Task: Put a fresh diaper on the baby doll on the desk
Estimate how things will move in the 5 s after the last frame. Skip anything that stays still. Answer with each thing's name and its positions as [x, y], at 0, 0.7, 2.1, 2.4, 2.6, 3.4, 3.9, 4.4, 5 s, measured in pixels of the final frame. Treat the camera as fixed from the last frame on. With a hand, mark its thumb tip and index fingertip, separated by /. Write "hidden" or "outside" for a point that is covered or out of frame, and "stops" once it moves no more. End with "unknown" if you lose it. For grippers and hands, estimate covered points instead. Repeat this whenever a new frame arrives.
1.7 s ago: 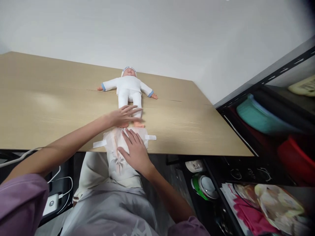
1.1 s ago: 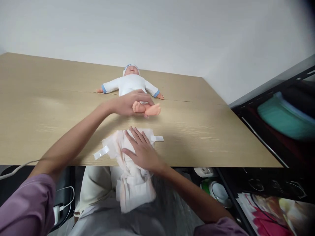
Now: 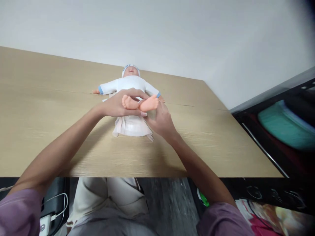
baby doll in white outfit: [131, 88] [131, 95] [130, 103] stops
white diaper with orange print: hidden [131, 122] [132, 97] [132, 104] [131, 110] [133, 116] [132, 117] [132, 117] [132, 113]
left hand: [146, 117]/[151, 104] [108, 126]/[120, 124] unknown

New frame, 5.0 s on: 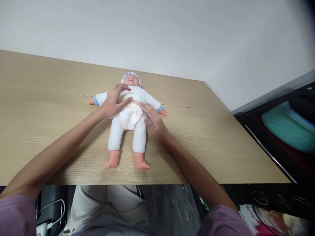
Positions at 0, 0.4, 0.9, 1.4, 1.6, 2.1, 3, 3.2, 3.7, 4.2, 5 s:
left hand: [132, 99]/[131, 91] [112, 104]/[112, 106] [119, 102]/[113, 104] [111, 106]/[105, 106] [110, 115]/[101, 116] [119, 101]/[111, 107] [122, 98]/[117, 101] [117, 95]/[114, 96] [126, 132]/[121, 139] [127, 129]/[117, 130] [124, 126]/[113, 117]
right hand: [144, 119]/[138, 105] [126, 103]/[122, 97] [120, 98]/[119, 92] [115, 106]/[116, 102] [116, 111]/[116, 102] [114, 107]/[117, 90] [123, 101]/[118, 92] [131, 102]/[122, 93] [133, 145]/[129, 144] [130, 130]/[132, 131] [134, 128]/[140, 123]

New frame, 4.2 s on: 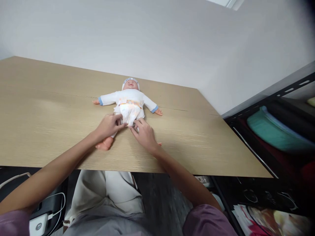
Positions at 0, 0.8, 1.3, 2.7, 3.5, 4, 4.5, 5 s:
baby doll in white outfit: [129, 104] [129, 104] [129, 104] [129, 104] [130, 108] [141, 181] [113, 233] outside
white diaper with orange print: [129, 113] [129, 113] [130, 114] [130, 115] [130, 115] [160, 209] [132, 225] outside
left hand: [128, 124]/[119, 125] [125, 121]/[116, 114] [126, 121]/[123, 121] [116, 111]/[116, 115] [118, 103]/[114, 101] [101, 203]/[100, 179] outside outside/[130, 234]
right hand: [130, 126]/[132, 127] [133, 124]/[139, 120] [134, 124]/[138, 123] [143, 123]/[142, 122] [144, 104]/[146, 105] [157, 152]/[152, 143] [131, 192]/[127, 184] [141, 191]/[141, 196]

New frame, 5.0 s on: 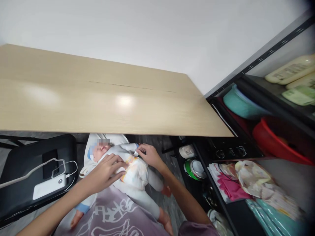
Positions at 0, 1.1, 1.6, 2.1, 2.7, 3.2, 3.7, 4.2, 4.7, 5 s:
baby doll in white outfit: [121, 172] [121, 173] [119, 168] [112, 174] [111, 178] [111, 177] [111, 178] [111, 178] [103, 182] [117, 176]
white diaper with orange print: [134, 173] hidden hidden [130, 159] hidden hidden [123, 155] stops
left hand: [124, 172]/[129, 167] [142, 180]/[144, 170] [138, 166]/[143, 160] [124, 180]/[132, 171] [134, 192]/[139, 181] [136, 193]/[139, 181] [136, 195]/[140, 183] [115, 181]/[116, 173] [90, 188]/[86, 174] unknown

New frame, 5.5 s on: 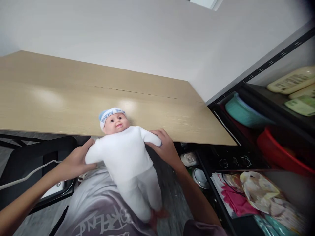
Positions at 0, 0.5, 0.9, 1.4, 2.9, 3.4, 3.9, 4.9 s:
baby doll in white outfit: [128, 161] [129, 127] [128, 109] [129, 92] [127, 85] stops
white diaper with orange print: [122, 159] [122, 159] [122, 159] [122, 159] [122, 159] [121, 156] [127, 173] [125, 152]
left hand: [96, 162]/[97, 151] [110, 117]/[106, 113] [114, 101]/[108, 99] [117, 87]/[110, 84] unknown
right hand: [147, 141]/[148, 133] [148, 123]/[149, 118] [144, 108]/[145, 104] [142, 91]/[144, 88] [141, 131]/[137, 124] [125, 152]/[126, 148] [137, 188]/[138, 173] [115, 134]/[117, 122]

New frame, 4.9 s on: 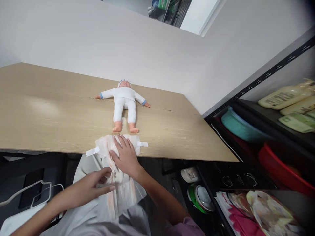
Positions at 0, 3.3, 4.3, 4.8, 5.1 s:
white diaper with orange print: [120, 174] [124, 116] [124, 116] [127, 99] [126, 102]
left hand: [114, 187]/[115, 174] [120, 117]/[123, 111] [116, 121]/[117, 118] [122, 89]/[118, 94] [121, 90]/[118, 96]

